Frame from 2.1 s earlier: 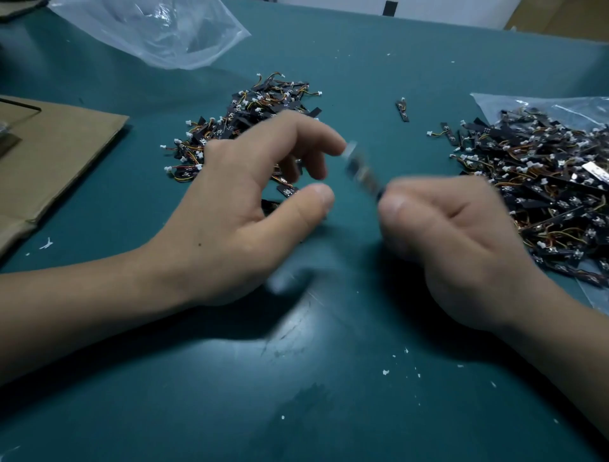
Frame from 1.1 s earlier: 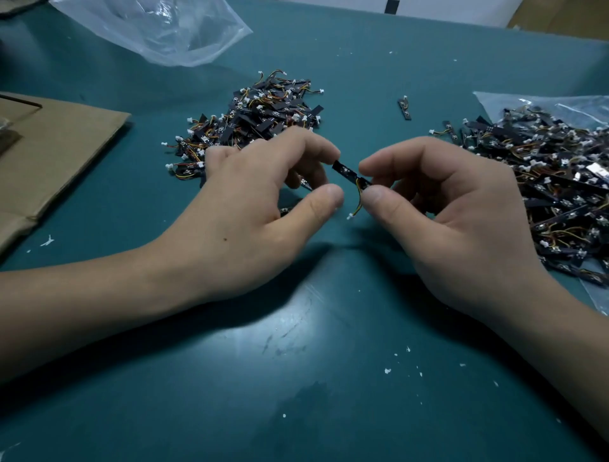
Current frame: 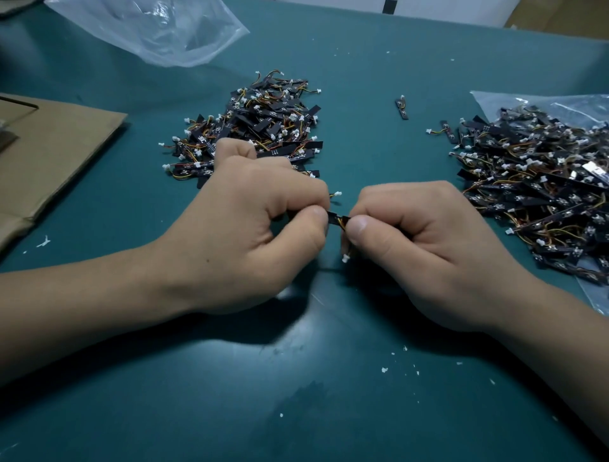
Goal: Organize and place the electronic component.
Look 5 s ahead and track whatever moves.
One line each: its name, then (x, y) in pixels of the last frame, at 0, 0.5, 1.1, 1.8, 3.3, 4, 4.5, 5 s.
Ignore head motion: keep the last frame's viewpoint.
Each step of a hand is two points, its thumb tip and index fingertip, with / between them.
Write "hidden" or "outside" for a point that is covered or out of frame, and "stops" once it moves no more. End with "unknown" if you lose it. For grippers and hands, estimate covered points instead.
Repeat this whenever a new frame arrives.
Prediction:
small black circuit board with wire: (339, 220) (346, 231) (349, 228) hidden hidden hidden hidden hidden
small black circuit board with wire: hidden hidden hidden (306, 206) (326, 192) (346, 193) (343, 200) (347, 209)
left hand: (320, 202)/(300, 237) (330, 209)/(306, 246) (332, 209)/(319, 249) (290, 202)/(336, 139) (318, 180)/(324, 178) (322, 190)/(325, 183) (323, 187)/(322, 211) (326, 196)/(320, 220)
right hand: (348, 220)/(356, 254) (354, 228)/(371, 267) (357, 230)/(361, 266) (445, 127)/(442, 107) (346, 220)/(337, 206) (362, 173)/(360, 172) (352, 201)/(347, 230) (359, 214)/(353, 241)

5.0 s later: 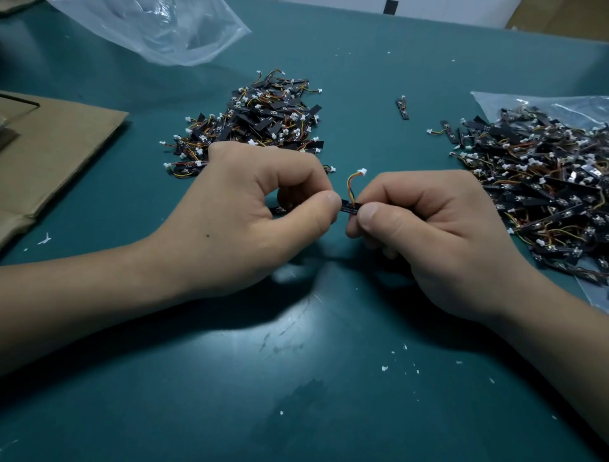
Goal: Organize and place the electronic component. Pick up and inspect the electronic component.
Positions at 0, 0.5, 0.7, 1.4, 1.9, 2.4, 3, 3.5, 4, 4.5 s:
small black circuit board with wire: (280, 211) (280, 211) (280, 211) (280, 211) (280, 211) (280, 211) (280, 211) (303, 205) (325, 200) (338, 192)
left hand: (328, 194)/(322, 218) (326, 197)/(318, 219) (337, 205)/(324, 227) (335, 201)/(324, 223) (333, 203)/(323, 223) (336, 203)/(324, 224) (334, 183)/(327, 204) (315, 210)/(312, 210) (343, 198)/(344, 206) (353, 214)/(357, 199)
right hand: (361, 212)/(355, 239) (361, 220)/(362, 254) (363, 223)/(363, 256) (355, 224)/(350, 254) (353, 230)/(353, 260) (353, 229)/(351, 259) (352, 217)/(380, 261) (373, 182)/(352, 192) (365, 191)/(356, 234) (381, 172)/(369, 220)

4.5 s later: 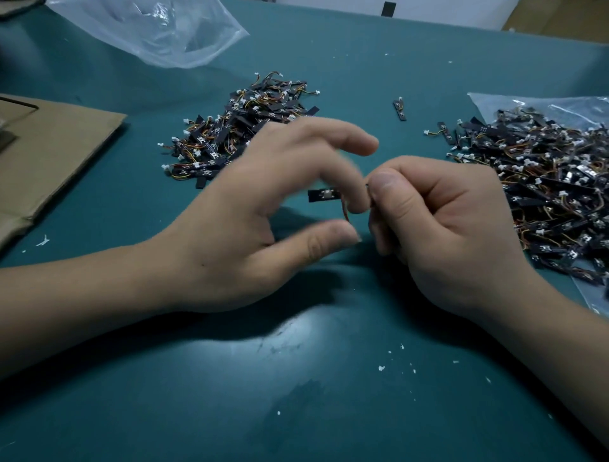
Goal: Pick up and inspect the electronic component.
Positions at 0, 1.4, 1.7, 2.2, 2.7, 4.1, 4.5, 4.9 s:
small black circuit board with wire: (335, 193) (342, 208) (345, 213) (342, 215) (345, 217) (351, 202) hidden hidden
small black circuit board with wire: hidden hidden hidden hidden hidden hidden (305, 199) (327, 210)
left hand: (350, 215)/(354, 200) (321, 199)/(308, 229) (322, 205)/(308, 234) (322, 206)/(308, 234) (323, 209)/(312, 238) (305, 168)/(312, 182) (317, 204)/(329, 200) (324, 197)/(337, 192)
right hand: (377, 173)/(367, 221) (359, 205)/(357, 240) (360, 207)/(372, 247) (356, 207)/(368, 251) (359, 212)/(369, 252) (369, 196)/(400, 235) (356, 190)/(339, 200) (322, 223)/(332, 220)

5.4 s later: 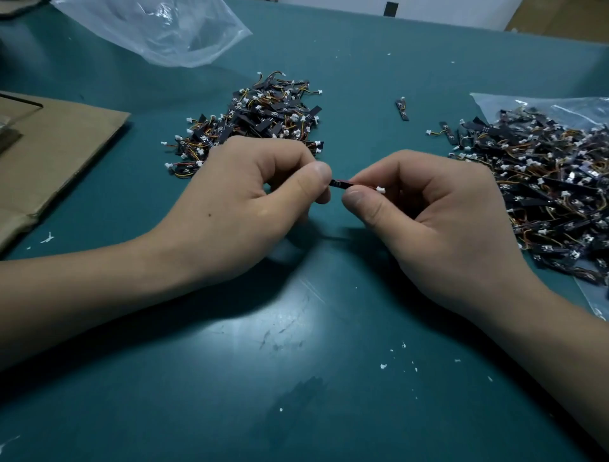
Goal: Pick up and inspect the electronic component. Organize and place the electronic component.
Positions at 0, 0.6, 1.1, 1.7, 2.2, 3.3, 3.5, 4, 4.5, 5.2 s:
small black circuit board with wire: (341, 184) (347, 171) (354, 194) (349, 207) (347, 210) (349, 225) (352, 231) hidden hidden hidden
left hand: (327, 169)/(324, 204) (322, 165)/(316, 179) (338, 191)/(329, 215) (331, 200)/(320, 229) (327, 199)/(320, 229) (336, 210)/(316, 237) (338, 217)/(325, 242) (343, 241)/(343, 237) (349, 290)/(379, 254) (310, 219)/(335, 204)
right hand: (346, 194)/(348, 200) (333, 213)/(350, 227) (369, 191)/(359, 227) (357, 202)/(352, 238) (360, 208)/(353, 246) (356, 228)/(375, 271) (359, 237)/(400, 268) (437, 127)/(417, 114) (380, 173)/(365, 180) (330, 228)/(334, 221)

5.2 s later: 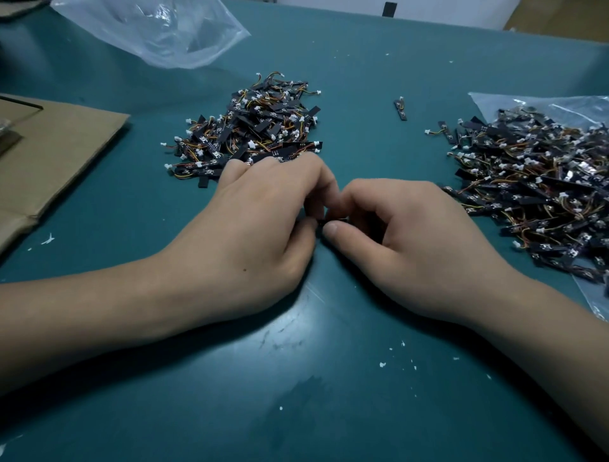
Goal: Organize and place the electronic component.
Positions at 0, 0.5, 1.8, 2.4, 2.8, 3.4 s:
small black circuit board with wire: (325, 219) (339, 191) (328, 188) (339, 196) (342, 198) (561, 22)
left hand: (309, 219)/(333, 203) (325, 176)/(323, 188) (313, 172)/(338, 201) (329, 187)/(334, 207) (328, 192)/(334, 211) (327, 174)/(321, 196)
right hand: (329, 228)/(333, 220) (352, 183)/(350, 214) (353, 190)/(362, 214) (351, 200)/(363, 225) (356, 202)/(366, 223) (503, 78)/(477, 98)

